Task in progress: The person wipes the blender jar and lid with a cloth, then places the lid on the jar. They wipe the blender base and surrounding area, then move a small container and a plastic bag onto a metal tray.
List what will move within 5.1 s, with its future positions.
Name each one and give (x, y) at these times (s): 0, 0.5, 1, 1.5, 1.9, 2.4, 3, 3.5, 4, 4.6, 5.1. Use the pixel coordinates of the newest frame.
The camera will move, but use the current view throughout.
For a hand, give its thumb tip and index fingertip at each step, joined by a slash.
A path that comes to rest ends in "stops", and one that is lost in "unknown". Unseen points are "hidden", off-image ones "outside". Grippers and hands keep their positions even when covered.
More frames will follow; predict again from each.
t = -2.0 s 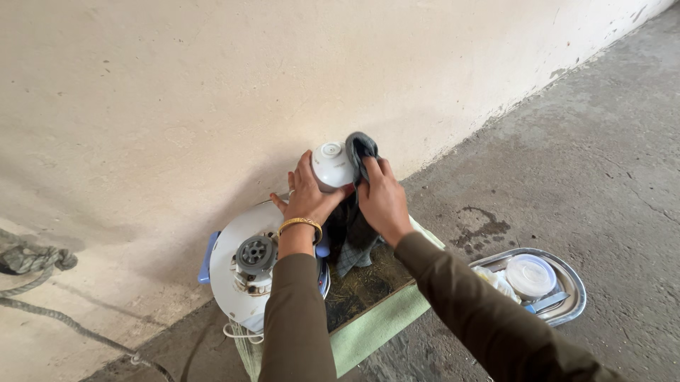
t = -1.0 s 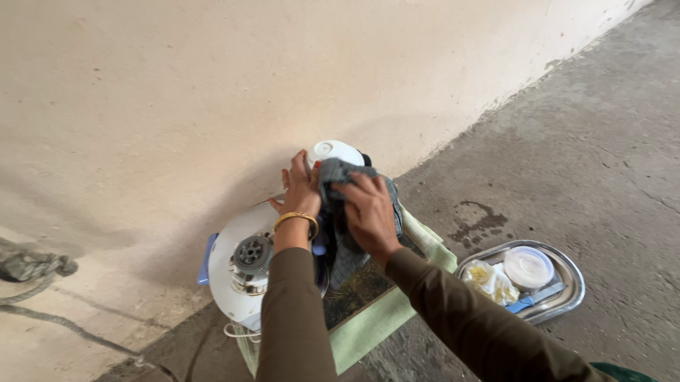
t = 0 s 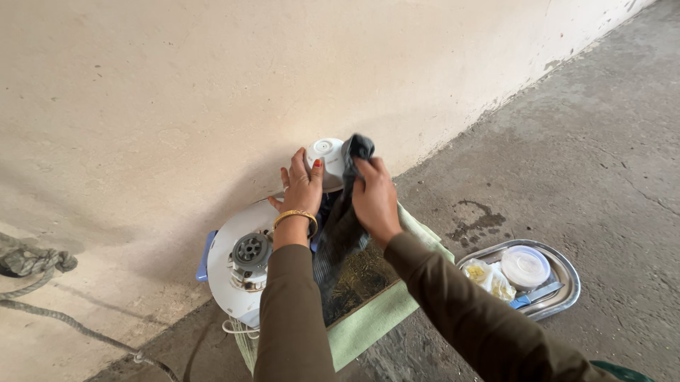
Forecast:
grey checked cloth: (344, 207) (351, 232) (377, 316) (398, 356) (396, 361) (394, 250) (374, 290) (378, 254) (353, 271) (364, 279) (368, 278)
left hand: (320, 160)/(303, 151) (322, 164)/(300, 150) (348, 205)/(313, 176) (397, 276)/(371, 247) (388, 284)/(367, 260) (387, 292)/(364, 263) (364, 308)/(346, 277) (374, 317)/(346, 282) (361, 326)/(335, 293) (354, 334)/(340, 311) (355, 330)/(336, 303)
right hand: (361, 181)/(357, 163) (368, 208)/(354, 187) (370, 283)/(360, 266) (378, 309)/(380, 288) (380, 318)/(377, 296) (391, 265)/(398, 236) (360, 327)/(349, 284) (354, 281)/(356, 254) (348, 292)/(344, 265) (343, 302)/(323, 276) (340, 296)/(320, 272)

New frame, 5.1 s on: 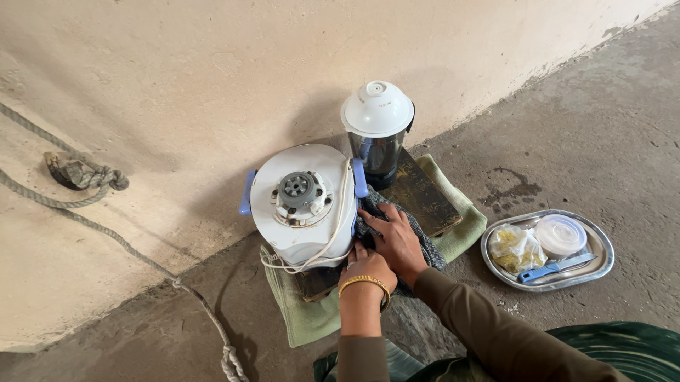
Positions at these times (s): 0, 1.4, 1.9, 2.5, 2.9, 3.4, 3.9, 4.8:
grey checked cloth: (397, 228) (388, 272) stops
left hand: (388, 269)/(368, 245) (482, 230)/(476, 194) (545, 251)/(536, 213) (545, 267)/(526, 234) (542, 276)/(522, 242) (541, 276)/(521, 245) (549, 273)/(516, 241) (504, 255)/(497, 234)
right hand: (376, 237)/(359, 211) (484, 224)/(481, 194) (540, 224)/(533, 199) (564, 214)/(572, 194) (576, 212)/(589, 202) (571, 211)/(584, 204) (569, 217)/(591, 206) (560, 216)/(576, 210)

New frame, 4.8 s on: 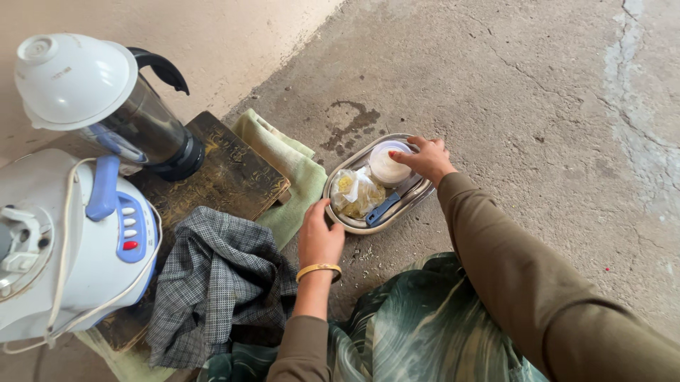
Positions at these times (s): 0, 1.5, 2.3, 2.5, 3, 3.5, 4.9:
left hand: (336, 223)/(326, 200) (306, 246)/(283, 239) (370, 229)/(358, 198) (369, 227)/(351, 197) (366, 220)/(338, 192) (365, 224)/(341, 194) (371, 227)/(349, 197)
right hand: (390, 156)/(408, 141) (382, 161)/(400, 148) (373, 175)/(388, 137) (363, 185)/(369, 141) (357, 214)/(343, 169) (359, 210)/(346, 166) (376, 156)/(393, 135)

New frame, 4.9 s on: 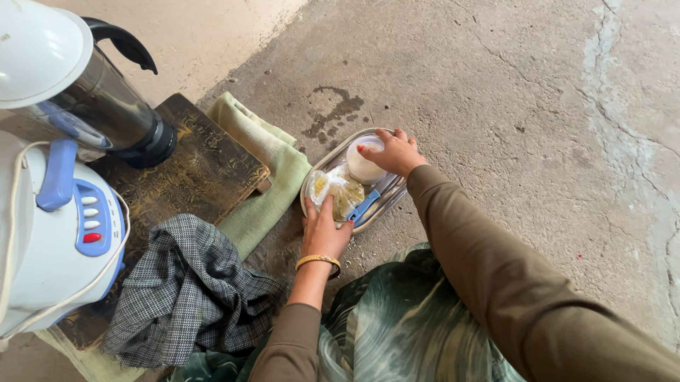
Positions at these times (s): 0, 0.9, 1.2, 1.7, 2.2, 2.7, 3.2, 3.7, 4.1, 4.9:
oval steel tray: (357, 180) (357, 180) (357, 180) (357, 180) (357, 180) (357, 180) (357, 180) (357, 188) (366, 197) (289, 205)
plastic bag with yellow contents: (336, 192) (335, 193) (337, 186) (330, 192) (313, 142) stops
small round plastic container: (368, 158) (368, 158) (368, 158) (368, 158) (368, 158) (354, 159) (336, 118) (341, 123) stops
left hand: (352, 223)/(330, 193) (352, 208)/(323, 178) (334, 192)/(312, 167) (308, 183)/(320, 180) (312, 189)/(315, 186) (333, 197)/(322, 189) (337, 217)/(328, 199) (319, 223)/(319, 206) (329, 226)/(315, 214) (232, 215)/(228, 204)
right hand: (358, 151)/(376, 130) (348, 189)/(326, 156) (328, 173)/(342, 165) (321, 175)/(311, 164) (318, 139)/(310, 124) (351, 184)/(349, 140) (340, 141)/(329, 110) (368, 168)/(379, 151) (377, 193)/(386, 164) (366, 163)/(382, 142)

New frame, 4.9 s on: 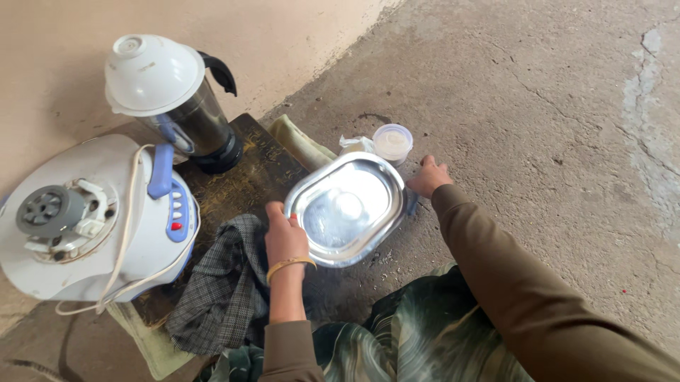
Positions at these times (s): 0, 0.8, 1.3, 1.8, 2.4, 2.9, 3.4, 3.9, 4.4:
grey checked cloth: (223, 286) (216, 304) (231, 295) (353, 202) (330, 196) (367, 258) (341, 269) stops
oval steel tray: (345, 209) (282, 176) (273, 181) (273, 175) (273, 190) (276, 194) (271, 182) (267, 179) (264, 190)
blue-handled knife: (412, 202) (440, 188) stops
left hand: (289, 217)/(285, 208) (232, 211)/(225, 198) (224, 218)/(217, 203) (213, 207)/(217, 193) (226, 206)/(226, 188) (217, 209)/(218, 194) (219, 204)/(196, 205) (265, 216)/(221, 203) (280, 212)/(246, 209)
right hand: (407, 181)/(423, 163) (279, 253)/(268, 227) (304, 217)/(302, 207) (395, 150)/(404, 133) (275, 164)/(273, 146) (340, 188)/(353, 174) (319, 177)/(326, 163) (315, 179)/(328, 162) (307, 182)/(320, 163)

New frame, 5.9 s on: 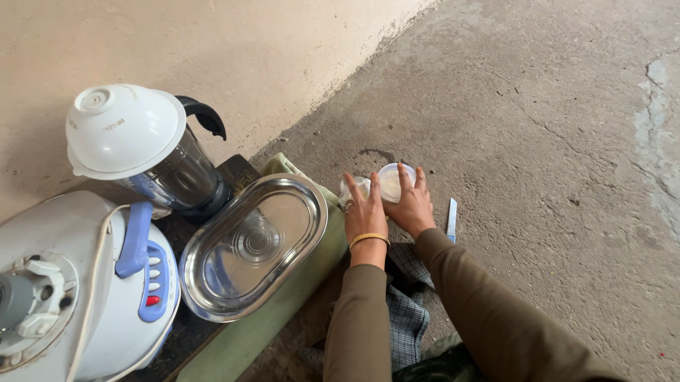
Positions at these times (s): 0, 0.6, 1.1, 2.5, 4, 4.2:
plastic bag with yellow contents: (353, 191) (323, 173) (268, 206) (247, 265) stops
small round plastic container: (395, 183) (371, 156) (292, 187) (239, 215) stops
left hand: (371, 205)/(371, 172) (346, 176)/(347, 152) (269, 212)/(266, 185) (233, 274)/(187, 248) (279, 277)/(193, 245) (270, 272)/(204, 235)
right hand: (376, 203)/(403, 163) (359, 188)/(388, 130) (284, 226)/(309, 153) (244, 258)/(226, 195) (240, 250)/(229, 202) (244, 250)/(237, 203)

